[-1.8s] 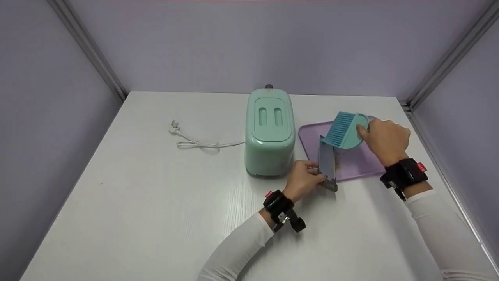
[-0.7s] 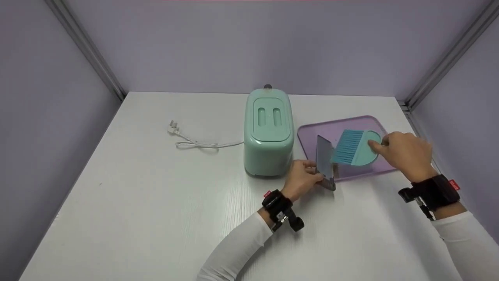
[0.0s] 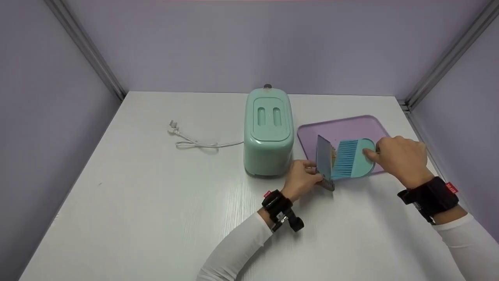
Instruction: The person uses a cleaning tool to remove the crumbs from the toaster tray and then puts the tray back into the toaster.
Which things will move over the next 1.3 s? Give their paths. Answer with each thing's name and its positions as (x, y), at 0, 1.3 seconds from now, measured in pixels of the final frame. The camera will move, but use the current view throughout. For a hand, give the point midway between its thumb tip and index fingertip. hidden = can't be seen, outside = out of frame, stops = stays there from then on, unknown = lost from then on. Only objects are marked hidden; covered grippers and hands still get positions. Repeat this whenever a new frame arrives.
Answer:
teal hand brush: (355, 158) (356, 139)
right hand: (374, 158) (373, 141)

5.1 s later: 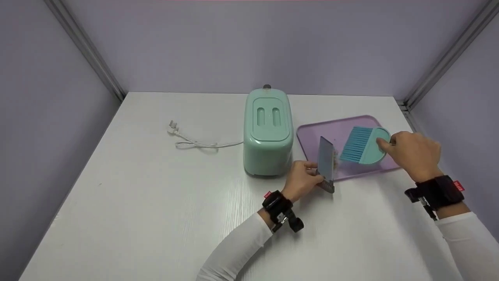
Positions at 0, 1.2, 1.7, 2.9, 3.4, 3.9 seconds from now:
teal hand brush: (366, 145) (354, 156) (354, 146) (353, 146) (344, 159) (344, 151)
gray toaster crumb tray: (326, 164) (326, 163) (327, 164) (325, 166) (324, 181) (324, 172)
right hand: (382, 149) (371, 153) (372, 146) (369, 147) (362, 154) (360, 145)

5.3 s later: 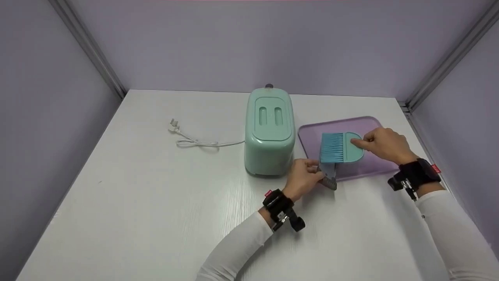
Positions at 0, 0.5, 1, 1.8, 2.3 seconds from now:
teal hand brush: (344, 148) (355, 152) (344, 148) (349, 158) (352, 154)
right hand: (362, 147) (372, 151) (364, 147) (366, 155) (365, 149)

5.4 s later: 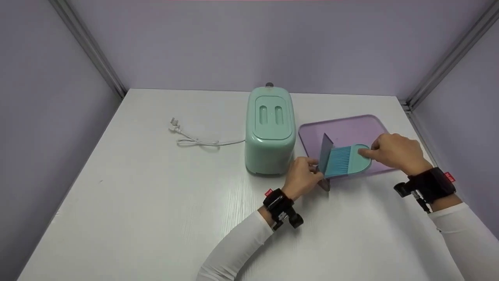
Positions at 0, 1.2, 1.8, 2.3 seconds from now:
teal hand brush: (349, 160) (360, 140) (365, 133) (359, 133)
right hand: (367, 159) (380, 142) (385, 138) (378, 138)

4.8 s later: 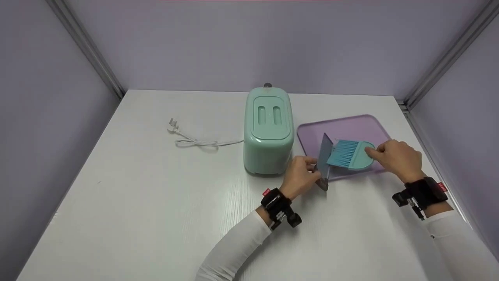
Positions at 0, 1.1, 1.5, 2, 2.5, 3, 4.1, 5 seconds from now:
teal hand brush: (353, 155) (347, 163) (355, 154) (367, 139) (372, 148) (372, 164) (352, 206) (354, 209)
gray toaster crumb tray: (324, 161) (322, 160) (326, 164) (327, 163) (322, 166) (310, 171) (297, 184) (299, 184)
left hand: (319, 168) (317, 168) (320, 170) (321, 170) (313, 173) (299, 180) (284, 193) (285, 193)
right hand: (370, 157) (363, 159) (370, 151) (385, 146) (393, 158) (392, 176) (372, 212) (373, 212)

